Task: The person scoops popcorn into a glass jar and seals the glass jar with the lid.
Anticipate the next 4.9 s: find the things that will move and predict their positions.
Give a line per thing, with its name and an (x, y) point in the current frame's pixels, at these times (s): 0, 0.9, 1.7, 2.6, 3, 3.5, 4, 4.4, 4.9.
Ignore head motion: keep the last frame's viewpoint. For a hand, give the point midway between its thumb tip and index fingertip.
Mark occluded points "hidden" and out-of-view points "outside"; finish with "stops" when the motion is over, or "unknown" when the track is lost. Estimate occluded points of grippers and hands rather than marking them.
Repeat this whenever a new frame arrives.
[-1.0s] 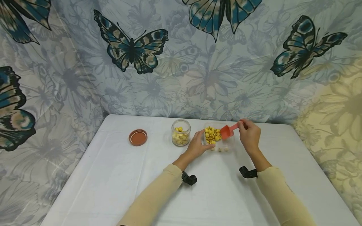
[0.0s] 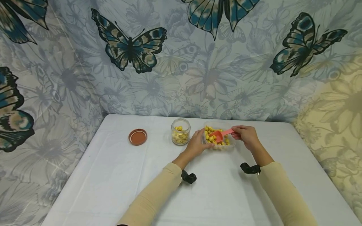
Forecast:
pink plastic scoop: (219, 135) (220, 134) (223, 132) (226, 132) (226, 132) (226, 132) (227, 132) (226, 131) (226, 128)
right hand: (238, 127) (240, 128) (245, 128) (248, 128) (249, 128) (249, 128) (248, 127) (247, 126) (249, 123)

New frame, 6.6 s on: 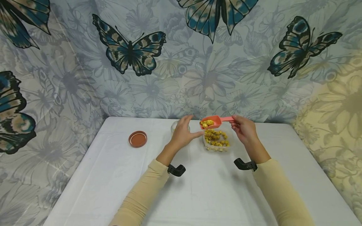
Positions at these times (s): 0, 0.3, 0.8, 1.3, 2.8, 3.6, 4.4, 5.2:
pink plastic scoop: (214, 121) (212, 120) (207, 120) (202, 120) (200, 121) (196, 119) stops
left hand: (203, 124) (199, 123) (192, 123) (188, 124) (184, 129) stops
right hand: (238, 115) (235, 114) (230, 114) (225, 115) (223, 114) (213, 106) (215, 107) (217, 109)

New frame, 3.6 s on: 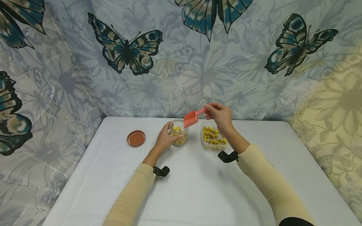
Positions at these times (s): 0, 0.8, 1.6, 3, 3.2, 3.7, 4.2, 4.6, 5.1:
pink plastic scoop: (193, 117) (193, 118) (193, 118) (198, 117) (199, 116) (202, 116) (206, 116) (212, 116) (216, 119)
left hand: (183, 128) (183, 128) (182, 128) (183, 126) (184, 125) (189, 124) (194, 125) (199, 126) (205, 129)
right hand: (211, 104) (212, 106) (215, 108) (221, 106) (222, 106) (226, 105) (231, 104) (236, 104) (239, 105)

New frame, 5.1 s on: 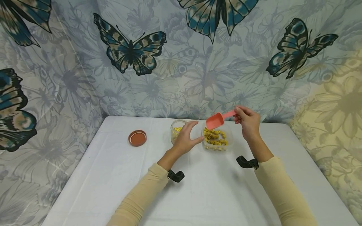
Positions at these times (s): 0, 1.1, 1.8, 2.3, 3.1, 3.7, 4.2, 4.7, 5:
pink plastic scoop: (218, 120) (224, 127) (227, 130) (226, 135) (219, 138) (220, 135) (222, 135) stops
left hand: (206, 130) (211, 135) stops
right hand: (241, 107) (240, 112) (234, 118) (240, 121) (240, 132) (240, 131) (244, 133) stops

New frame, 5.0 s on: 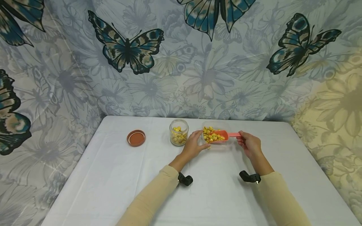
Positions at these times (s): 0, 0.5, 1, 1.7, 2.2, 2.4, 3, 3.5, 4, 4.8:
pink plastic scoop: (223, 135) (223, 136) (223, 136) (224, 135) (224, 133) (224, 133) (224, 131) (224, 129) (223, 127) (217, 123)
right hand: (245, 132) (245, 131) (245, 131) (246, 131) (247, 130) (247, 129) (247, 127) (248, 124) (247, 121) (241, 117)

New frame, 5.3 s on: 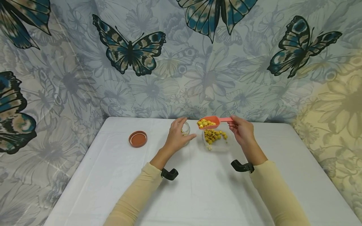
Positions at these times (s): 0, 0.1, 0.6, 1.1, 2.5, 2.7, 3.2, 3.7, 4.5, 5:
pink plastic scoop: (213, 122) (211, 121) (205, 121) (201, 122) (195, 118) (196, 118) (196, 119) (196, 120) (197, 120) (199, 120)
left hand: (196, 126) (195, 126) (188, 125) (185, 126) (184, 129) unknown
right hand: (236, 116) (235, 115) (229, 115) (225, 116) (213, 105) (214, 107) (217, 108) (217, 110) (220, 110) (222, 110)

